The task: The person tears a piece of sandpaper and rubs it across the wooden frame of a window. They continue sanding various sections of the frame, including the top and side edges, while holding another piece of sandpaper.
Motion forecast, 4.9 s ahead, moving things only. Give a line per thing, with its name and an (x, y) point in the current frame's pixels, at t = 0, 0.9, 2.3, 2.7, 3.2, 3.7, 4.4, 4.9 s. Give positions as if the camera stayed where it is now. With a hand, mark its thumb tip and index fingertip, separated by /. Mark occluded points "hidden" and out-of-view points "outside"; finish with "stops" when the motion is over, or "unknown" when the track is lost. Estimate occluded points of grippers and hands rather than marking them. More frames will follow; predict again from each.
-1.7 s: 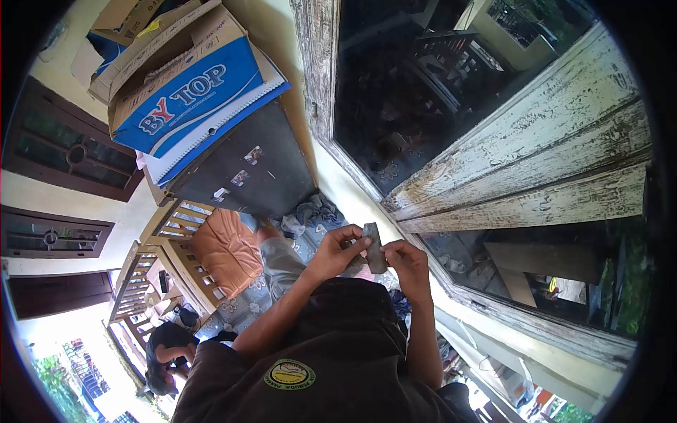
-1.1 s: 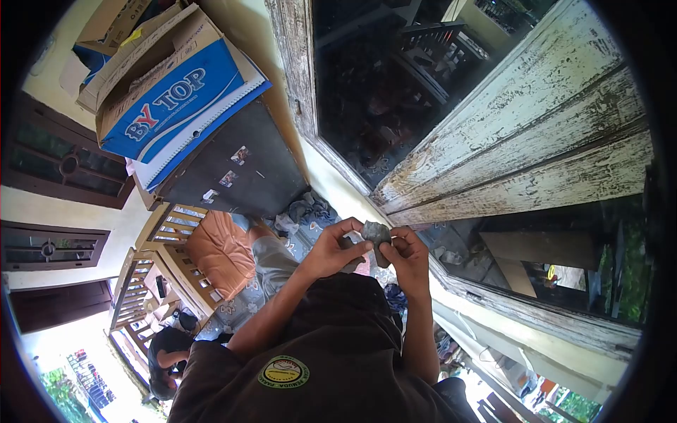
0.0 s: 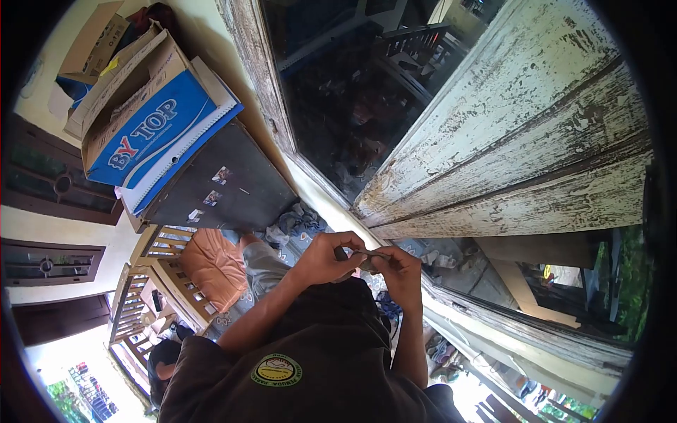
small folded gray sandpaper: (372, 255) (402, 261) (464, 242) (506, 233) (526, 226) (547, 226) (508, 232) (489, 234)
larger gray sandpaper piece: (341, 255) (373, 269) (324, 257) (319, 268) (334, 243) (397, 186) hidden hidden
left hand: (365, 261)/(364, 254) (394, 252)/(399, 250) (341, 243)/(324, 266) (340, 239)/(324, 254) (340, 246)/(341, 237) (390, 209)/(393, 209) unknown
right hand: (376, 260)/(375, 253) (404, 267)/(407, 254) (463, 248)/(476, 246) (508, 235)/(516, 247) (527, 229)/(534, 249) (549, 231)/(555, 252) (516, 238)/(519, 258) (497, 240)/(500, 252)

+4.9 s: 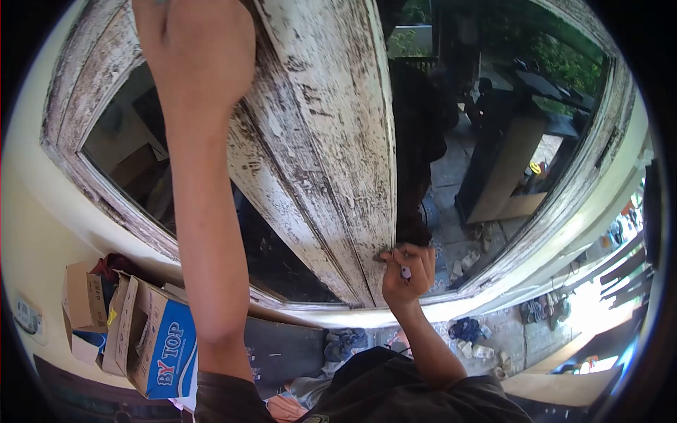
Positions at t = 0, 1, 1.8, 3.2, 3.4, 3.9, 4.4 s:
small folded gray sandpaper: (382, 256) (378, 255) (324, 141) (446, 286) (444, 289) (545, 229) (537, 228)
larger gray sandpaper piece: (254, 82) (214, 59) (314, 317) (328, 201) (353, 246) (378, 281) (382, 281)
left hand: outside (214, 109)/(221, 59) (300, 285)/(314, 301) (362, 152)/(315, 158) (375, 213)/(340, 216) (392, 269)/(360, 265) (395, 263)/(368, 267)
right hand: (396, 251)/(398, 257) (389, 252)/(391, 257) (354, 132)/(339, 134) (454, 281)/(456, 280) (450, 283)/(452, 277) (548, 229)/(553, 226) (540, 231)/(544, 229)

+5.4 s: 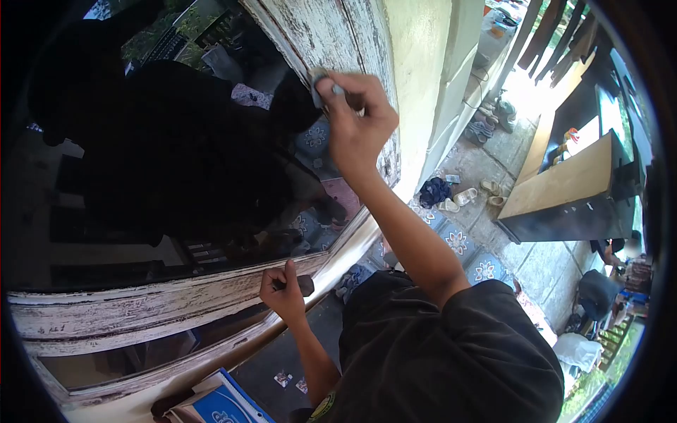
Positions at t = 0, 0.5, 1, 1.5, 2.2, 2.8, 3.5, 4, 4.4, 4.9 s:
small folded gray sandpaper: (318, 88) (339, 132) (341, 139) (346, 145) (361, 92) (366, 134) (350, 101) (373, 155) (333, 46) (298, 36)
larger gray sandpaper piece: (298, 286) (285, 291) (298, 283) (337, 235) (352, 195) (355, 202) (355, 218) (319, 264) (311, 262) (313, 268)
left hand: (292, 262)/(288, 282) (273, 267)/(274, 288) (286, 261)/(287, 281) (327, 205)/(324, 229) (338, 169)/(339, 190) (347, 171)/(342, 190) (351, 224)/(342, 213) (317, 267)/(312, 268) (309, 268)/(305, 269) (312, 271)/(304, 267)
right hand: (328, 87)/(333, 81) (352, 132)/(354, 130) (356, 138)/(356, 138) (360, 143)/(363, 141) (367, 93)/(374, 84) (370, 136)/(375, 130) (352, 103)/(363, 104) (376, 151)/(376, 160) (336, 45)/(346, 50) (335, 29)/(313, 17)

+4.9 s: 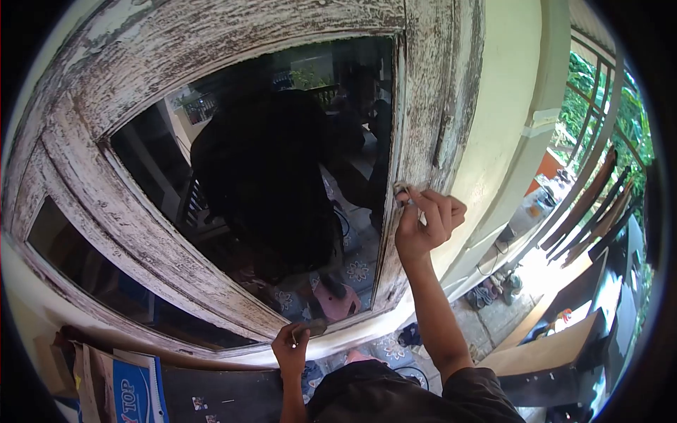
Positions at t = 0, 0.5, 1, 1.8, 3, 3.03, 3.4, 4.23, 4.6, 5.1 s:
small folded gray sandpaper: (401, 195) (408, 1) outside outside outside outside outside (426, 43) outside (433, 7)
larger gray sandpaper piece: (310, 329) (313, 342) (181, 287) (71, 141) (155, 259) (156, 260) (92, 223) (63, 170) (39, 132) (41, 126)
left hand: (309, 331)/(303, 325) (312, 345)/(305, 343) (184, 290)/(173, 294) (75, 161)/(39, 110) (162, 260)/(139, 246) (161, 260)/(140, 248) (98, 219)/(89, 216) (60, 171)/(56, 156) (39, 133)/(38, 114) (40, 123)/(36, 128)
right hand: (419, 200)/(415, 192) (431, 4)/outside outside outside outside outside outside (435, 39)/(435, 26) outside (434, 8)/(438, 5)

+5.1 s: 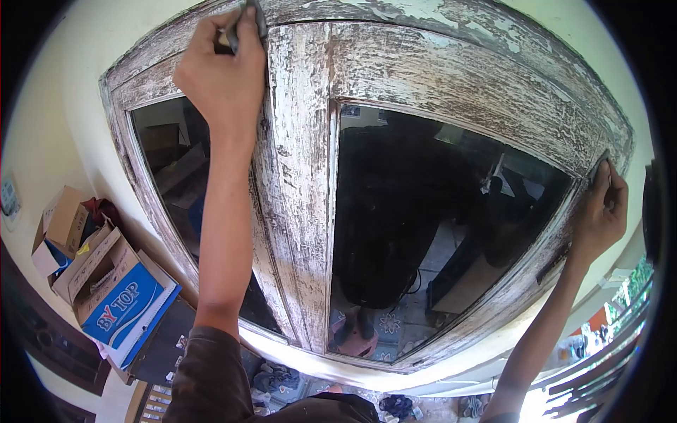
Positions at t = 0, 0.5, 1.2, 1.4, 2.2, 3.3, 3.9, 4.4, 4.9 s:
small folded gray sandpaper: (602, 164) (605, 158) (581, 207) (615, 157) (591, 191) (599, 161) (601, 173) (595, 185) (587, 196)
larger gray sandpaper piece: (250, 21) (244, 24) (238, 103) (229, 30) (231, 80) (260, 11) (238, 25) (241, 38) (233, 47)
left hand: (252, 18)/(242, 18) (252, 21)/(243, 16) (248, 101)/(243, 93) (241, 36)/(235, 30) (244, 77)/(240, 69) (257, 6)/(252, 1) (237, 25)/(232, 35) (253, 33)/(231, 51) (249, 47)/(230, 49)
right hand: (603, 167)/(605, 163) (610, 159)/(610, 158) (588, 209)/(592, 208) (619, 165)/(622, 167) (597, 196)/(600, 197) (604, 169)/(606, 164) (605, 174)/(609, 164) (597, 189)/(599, 192) (593, 199)/(597, 200)

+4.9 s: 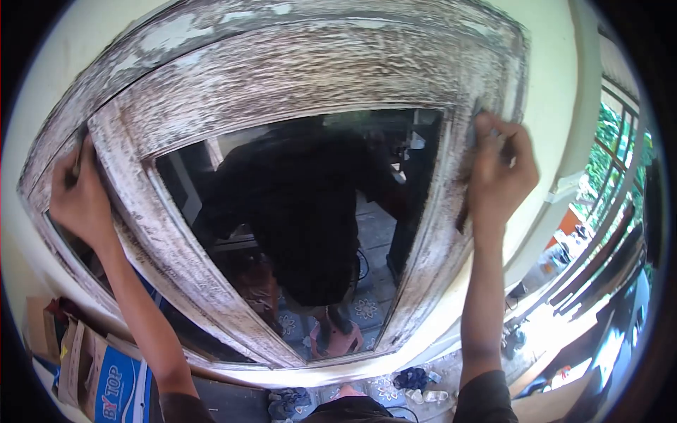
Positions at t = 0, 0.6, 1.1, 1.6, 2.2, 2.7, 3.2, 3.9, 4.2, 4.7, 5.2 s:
small folded gray sandpaper: (476, 123) (462, 130) (461, 130) (470, 147) (497, 80) (496, 81) (485, 76) (482, 80) (490, 56) (496, 56) (493, 66)
larger gray sandpaper piece: (80, 143) (90, 170) (90, 168) (90, 173) (78, 128) (78, 108) (76, 116) (86, 141) (76, 105) (76, 98) (78, 117)
left hand: (89, 138)/(80, 144) (96, 166)/(90, 168) (97, 160)/(90, 164) (95, 172)/(91, 171) (86, 124)/(73, 136) (80, 102)/(68, 113) (81, 97)/(72, 109) (89, 135)/(83, 138) (79, 94)/(68, 103) (76, 105)/(70, 110) (79, 122)/(75, 124)
right hand: (485, 123)/(491, 121) (477, 122)/(478, 113) (474, 122)/(475, 113) (487, 147)/(488, 136) (507, 79)/(511, 71) (505, 78)/(508, 68) (497, 72)/(500, 61) (486, 80)/(490, 74) (498, 55)/(502, 50) (510, 55)/(509, 46) (503, 65)/(505, 61)

